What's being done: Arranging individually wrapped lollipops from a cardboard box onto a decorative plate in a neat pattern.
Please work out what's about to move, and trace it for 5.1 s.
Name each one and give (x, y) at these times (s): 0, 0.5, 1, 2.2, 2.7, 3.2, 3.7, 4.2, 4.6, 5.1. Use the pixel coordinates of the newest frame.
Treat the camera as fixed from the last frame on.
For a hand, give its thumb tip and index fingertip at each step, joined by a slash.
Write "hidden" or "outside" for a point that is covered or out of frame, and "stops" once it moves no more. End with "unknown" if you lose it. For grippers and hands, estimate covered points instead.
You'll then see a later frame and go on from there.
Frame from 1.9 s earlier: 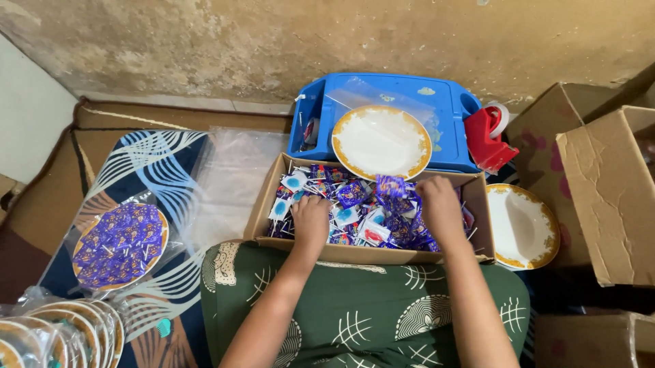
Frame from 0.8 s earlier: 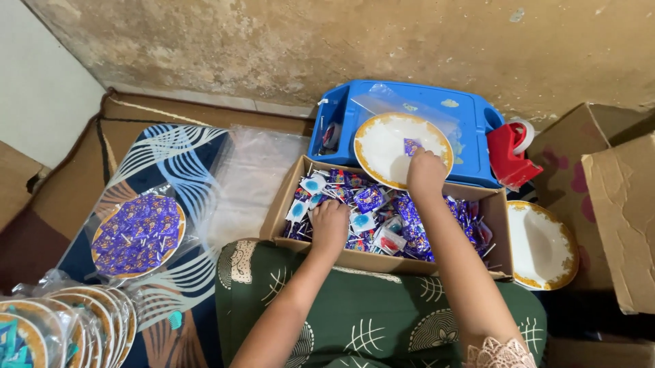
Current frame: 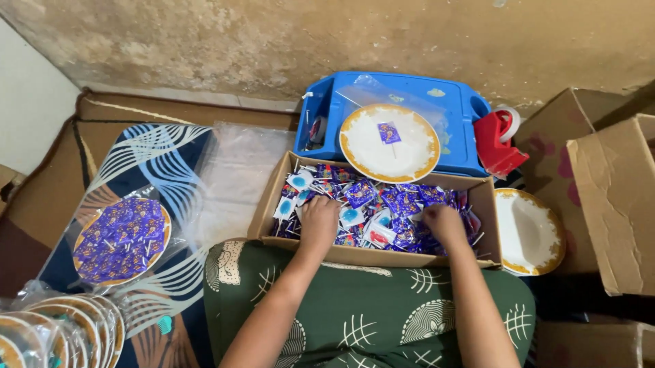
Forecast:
purple wrapped lollipop: hidden (388, 211) (375, 169) (383, 131) stops
purple wrapped lollipop: hidden hidden hidden hidden hidden hidden hidden (399, 212) (413, 174) (423, 147)
left hand: (339, 210)/(339, 208) (361, 219)/(363, 218) (353, 165)/(355, 166) (418, 177)/(413, 176) (393, 193)/(396, 191) (395, 205)/(393, 205) (350, 207)/(353, 206) (343, 209)/(343, 207) (337, 211)/(336, 208) (333, 210)/(336, 208)
right hand: (425, 215)/(423, 213) (423, 212)/(424, 200) (417, 213)/(416, 204) (423, 209)/(423, 207) (413, 223)/(414, 221) (426, 217)/(427, 213) (427, 216)/(427, 214) (420, 219)/(420, 216) (439, 181)/(438, 176) (440, 163)/(444, 161)

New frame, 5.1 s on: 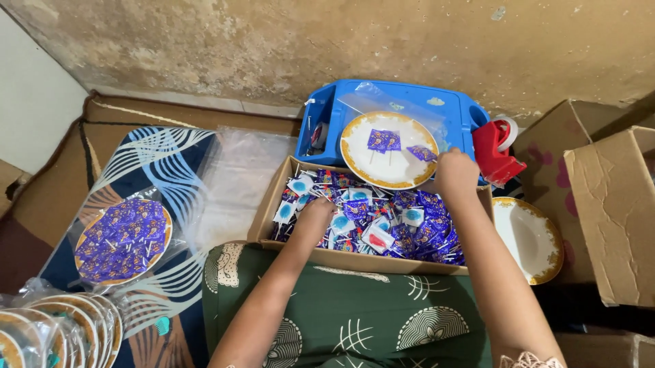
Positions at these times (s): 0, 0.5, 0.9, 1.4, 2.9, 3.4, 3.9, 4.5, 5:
purple wrapped lollipop: (422, 153) (401, 143) (397, 141) (399, 141) (404, 139) stops
purple wrapped lollipop: hidden (356, 210) (369, 200) (377, 147) (383, 139) stops
left hand: (333, 214)/(335, 212) (333, 216)/(333, 215) (342, 204)/(344, 202) (359, 161)/(358, 161) (381, 217)/(387, 207) (373, 228)/(375, 226) (368, 236)/(366, 228) (371, 227)/(363, 225) (358, 212)/(359, 208)
right hand: (439, 170)/(443, 168) (408, 156)/(415, 156) (407, 150)/(415, 149) (410, 148)/(418, 150) (400, 224)/(406, 212) (411, 220)/(408, 220) (404, 232)/(399, 225) (412, 228)/(410, 224) (409, 229)/(410, 225)

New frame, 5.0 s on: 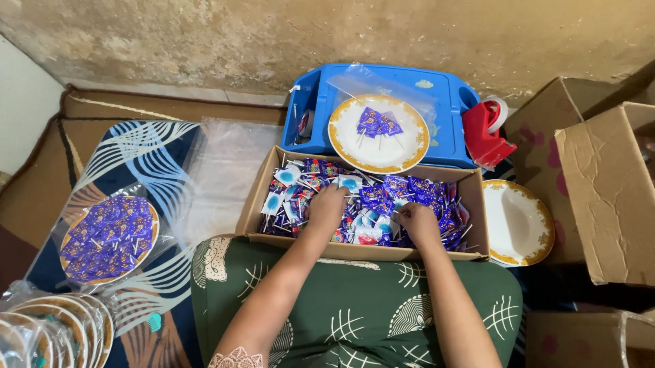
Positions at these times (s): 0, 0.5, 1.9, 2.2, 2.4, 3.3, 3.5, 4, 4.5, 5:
purple wrapped lollipop: hidden hidden (414, 167) (410, 159) (409, 145) (391, 124) stops
purple wrapped lollipop: hidden hidden hidden hidden hidden (369, 191) (373, 191) (361, 146) (355, 119) (354, 120)
left hand: (346, 200)/(347, 197) (349, 202)/(350, 197) (348, 199)/(347, 199) (347, 200)/(346, 199) (346, 201)/(346, 199) (346, 199)/(345, 198) (347, 203)/(346, 202) (339, 164)/(339, 163) (344, 138)/(340, 135) (361, 190)/(357, 182)
right hand: (397, 216)/(399, 212) (398, 216)/(399, 213) (436, 176)/(436, 175) (428, 166)/(430, 161) (426, 161)/(429, 157) (397, 138)/(406, 134) (394, 132)/(403, 128) (398, 128)/(403, 126) (398, 131)/(401, 131) (414, 206)/(415, 202)

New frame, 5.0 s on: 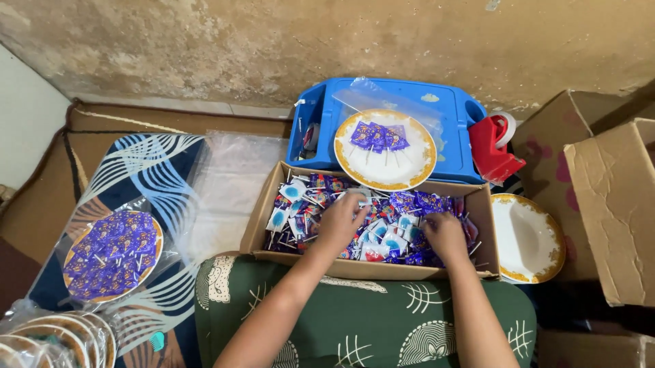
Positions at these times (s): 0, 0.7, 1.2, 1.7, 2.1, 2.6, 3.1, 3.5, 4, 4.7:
left hand: (371, 209)/(366, 200) (370, 235)/(370, 236) (370, 244)/(369, 237) (368, 233)/(369, 231) (368, 228)/(372, 225) (360, 218)/(357, 199) (356, 221)/(369, 206) (347, 216)/(352, 214) (352, 220)/(354, 220) (357, 218)/(357, 221)
right hand: (424, 223)/(425, 218) (404, 229)/(405, 226) (415, 221)/(411, 213) (428, 268)/(419, 237) (426, 248)/(425, 233) (387, 228)/(392, 213) (419, 231)/(413, 226) (419, 240)/(418, 234) (426, 243)/(426, 238) (420, 233)/(417, 228)

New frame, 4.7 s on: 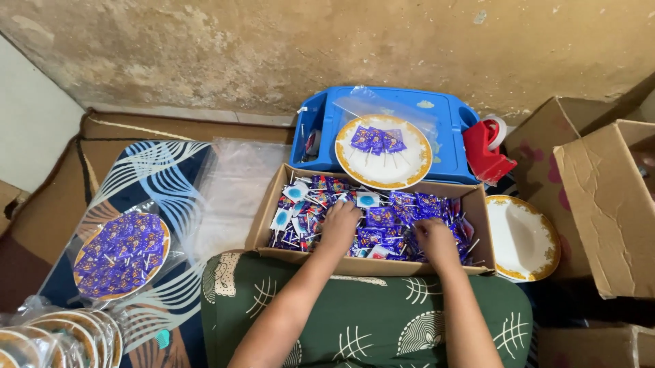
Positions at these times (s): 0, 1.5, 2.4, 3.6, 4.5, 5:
purple wrapped lollipop: hidden hidden (392, 212) (367, 135) stops
left hand: (358, 216)/(358, 219) (362, 218)/(362, 218) (372, 218)/(372, 219) (361, 147)/(365, 150) (375, 218)/(371, 214) (365, 225)/(363, 226)
right hand: (418, 230)/(416, 225) (410, 161)/(411, 159) (396, 239)/(393, 237) (394, 239)/(394, 236) (431, 224)/(431, 222) (425, 224)/(424, 220)

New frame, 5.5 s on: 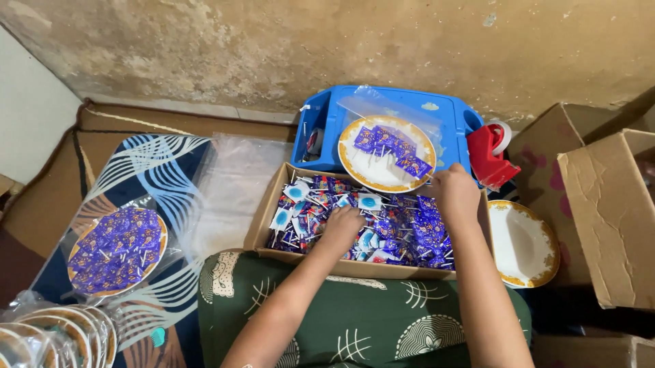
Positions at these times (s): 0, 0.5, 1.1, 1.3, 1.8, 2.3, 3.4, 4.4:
purple wrapped lollipop: (413, 166) (403, 150) stops
purple wrapped lollipop: hidden hidden (397, 226) (398, 219) (392, 173) (367, 142) stops
left hand: (364, 224)/(361, 228) (364, 223)/(364, 227) (369, 222)/(367, 222) (370, 217)/(371, 216) (369, 181)/(369, 182) (352, 157)/(352, 162) (378, 216)/(380, 210) (354, 215)/(355, 215)
right hand: (438, 182)/(437, 183) (399, 164)/(404, 164) (385, 156)/(396, 158) (444, 178)/(447, 184) (448, 218)/(451, 223) (450, 219)/(451, 223) (414, 230)/(412, 225) (431, 230)/(430, 225)

